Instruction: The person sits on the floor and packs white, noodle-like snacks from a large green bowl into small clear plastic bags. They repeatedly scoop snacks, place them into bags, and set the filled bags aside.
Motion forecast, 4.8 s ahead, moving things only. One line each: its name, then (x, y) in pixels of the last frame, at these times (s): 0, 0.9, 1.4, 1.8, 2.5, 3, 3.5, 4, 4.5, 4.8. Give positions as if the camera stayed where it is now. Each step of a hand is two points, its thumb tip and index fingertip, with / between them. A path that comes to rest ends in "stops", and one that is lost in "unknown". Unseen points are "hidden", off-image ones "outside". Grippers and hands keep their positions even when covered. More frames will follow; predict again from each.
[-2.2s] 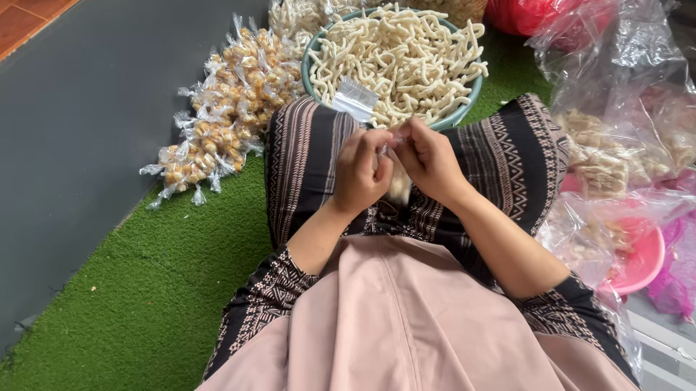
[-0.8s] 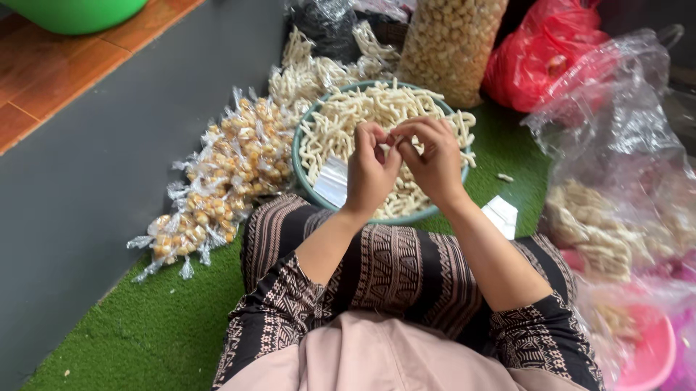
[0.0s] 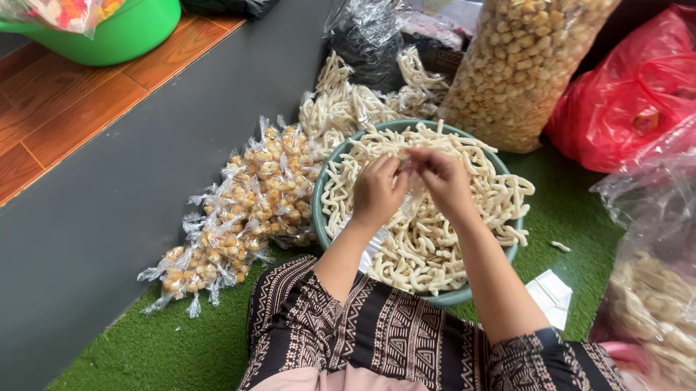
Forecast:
small clear bag of white snacks: (411, 193) (384, 99) stops
small clear plastic bag: hidden hidden hidden hidden (375, 237) (431, 189) (426, 200) (413, 202) (378, 210) (379, 201)
left hand: (406, 169)/(401, 166) (369, 193)/(367, 185) (376, 212)/(374, 193) (375, 202)/(377, 198) (397, 204)/(394, 201) (395, 216)/(397, 212) (400, 223)/(403, 197) (395, 209)/(389, 187) (384, 197)/(360, 182) (386, 199)/(370, 192)
right hand: (415, 167)/(406, 150) (466, 167)/(474, 135) outside/(633, 378) (639, 316)/(649, 323) (406, 224)/(409, 191) (485, 159)/(479, 162) (453, 170)/(446, 171) (434, 175)/(441, 163) (395, 211)/(391, 209) (386, 203)/(391, 207)

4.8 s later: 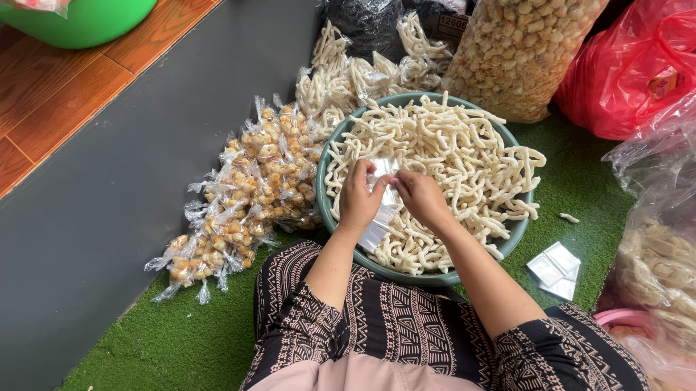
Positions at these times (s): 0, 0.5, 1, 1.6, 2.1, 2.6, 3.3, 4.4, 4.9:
small clear plastic bag: (383, 179) (389, 198) (386, 200) (380, 189) (385, 184) (397, 180) (386, 190) (384, 185) (388, 192)
left hand: (390, 177)/(373, 170) (394, 182)/(388, 183) (387, 175)/(382, 178) (379, 172)/(358, 164) (370, 170)/(373, 176) (387, 180)/(379, 167) (374, 175)/(384, 165) (375, 170)/(379, 167) (378, 172)/(387, 173)
right hand: (390, 181)/(395, 185) (396, 187)/(397, 184) (389, 185)/(387, 188) (393, 178)/(394, 182) (401, 179)/(409, 184) (403, 181)/(407, 169) (459, 183)/(462, 170) (388, 197)/(391, 183) (417, 170)/(415, 163)

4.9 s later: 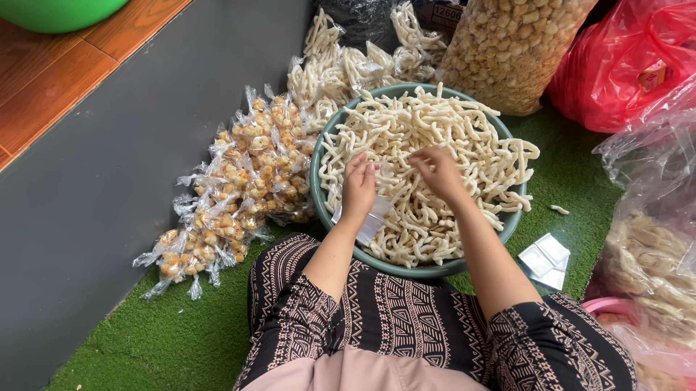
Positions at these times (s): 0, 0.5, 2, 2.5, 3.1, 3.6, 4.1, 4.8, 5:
right hand: (410, 163)/(408, 156) (442, 151)/(442, 145) (436, 158)/(429, 139) (428, 162)/(431, 140) (409, 158)/(396, 148) (385, 179)/(381, 171) (389, 174)/(391, 164) (388, 188)/(385, 173) (424, 163)/(424, 147)

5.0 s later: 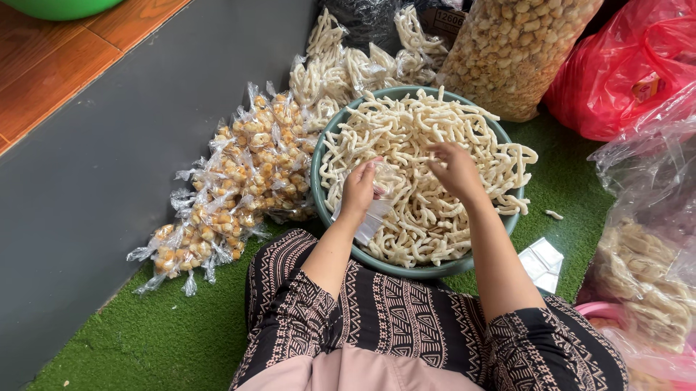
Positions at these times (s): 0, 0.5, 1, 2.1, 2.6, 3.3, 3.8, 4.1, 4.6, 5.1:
right hand: (423, 165)/(423, 150) (435, 156)/(434, 148) (388, 185)/(383, 170) (386, 200)/(387, 181) (404, 179)/(399, 166) (454, 162)/(450, 150) (390, 184)/(397, 175) (386, 191)/(377, 181) (410, 164)/(413, 162) (442, 164)/(448, 156)

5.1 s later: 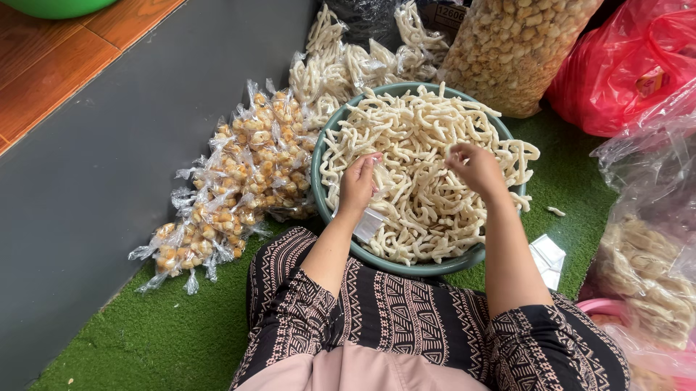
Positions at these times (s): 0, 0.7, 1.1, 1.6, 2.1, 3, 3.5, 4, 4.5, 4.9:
small clear plastic bag: (384, 181) (380, 183) (382, 188) (481, 141) (426, 167) (362, 127) (359, 137) (349, 149) (341, 151) (352, 151)
left hand: (370, 158)/(381, 155) (369, 157)/(382, 155) (375, 163)/(385, 161) (346, 151)/(352, 140) (425, 208)/(424, 171) (381, 166)/(364, 137) (377, 163)/(368, 136) (360, 156)/(340, 132) (347, 157)/(325, 131) (340, 154)/(338, 132)
right hand: (444, 160)/(449, 153) (382, 179)/(385, 168) (388, 196)/(378, 181) (488, 130)/(495, 113) (445, 156)/(434, 142) (386, 187)/(392, 186) (382, 176)/(384, 157) (378, 182)/(383, 159) (384, 178)/(382, 162) (393, 165)/(390, 163)

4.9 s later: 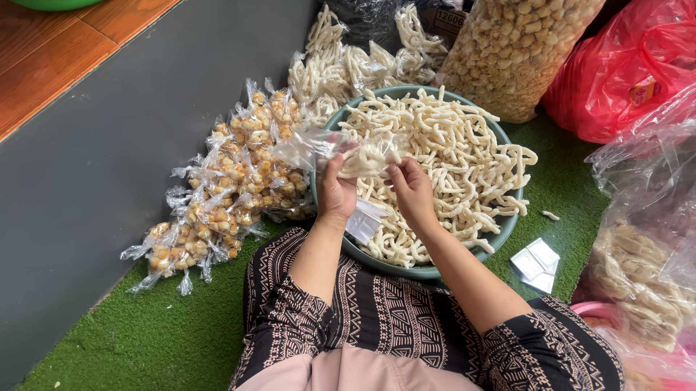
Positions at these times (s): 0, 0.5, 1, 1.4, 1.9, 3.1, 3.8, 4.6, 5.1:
small clear plastic bag: (350, 152) (356, 161) (378, 176) (384, 185) (386, 202) (385, 205) (375, 211) (382, 204) (388, 198)
left hand: (339, 155)/(336, 133) (357, 162)/(352, 141) (383, 173)/(376, 147) (390, 181)/(385, 157) (385, 173)/(381, 159) (386, 171)/(389, 167) (381, 169)/(383, 166) (378, 166)/(377, 163) (384, 168)/(383, 167)
right hand: (391, 167)/(388, 165) (384, 184)/(385, 192) (420, 188)/(409, 175) (415, 167)/(414, 160) (422, 156)/(427, 140) (410, 179)/(403, 176) (390, 202)/(378, 197) (431, 186)/(427, 187) (410, 161)/(409, 159)

